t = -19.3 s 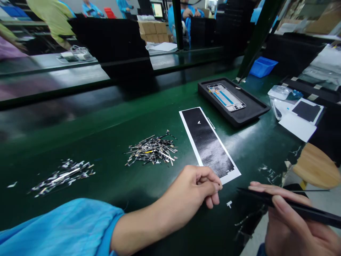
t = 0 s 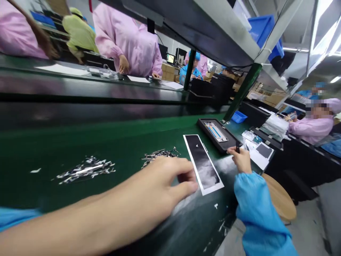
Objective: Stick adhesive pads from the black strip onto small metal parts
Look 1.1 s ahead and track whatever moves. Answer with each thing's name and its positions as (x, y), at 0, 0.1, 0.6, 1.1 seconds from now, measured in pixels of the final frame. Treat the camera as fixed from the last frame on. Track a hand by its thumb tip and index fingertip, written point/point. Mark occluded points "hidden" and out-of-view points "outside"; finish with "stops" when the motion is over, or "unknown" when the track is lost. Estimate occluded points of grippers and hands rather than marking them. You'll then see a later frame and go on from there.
black tweezers: (238, 147) (233, 141) (221, 157) (228, 179)
left hand: (196, 182)/(186, 196) (208, 175)/(201, 187) (182, 186)/(178, 195) (177, 185)/(181, 189)
right hand: (227, 147)/(227, 148) (226, 140)/(226, 141) (215, 158)/(220, 163) (221, 179)/(222, 185)

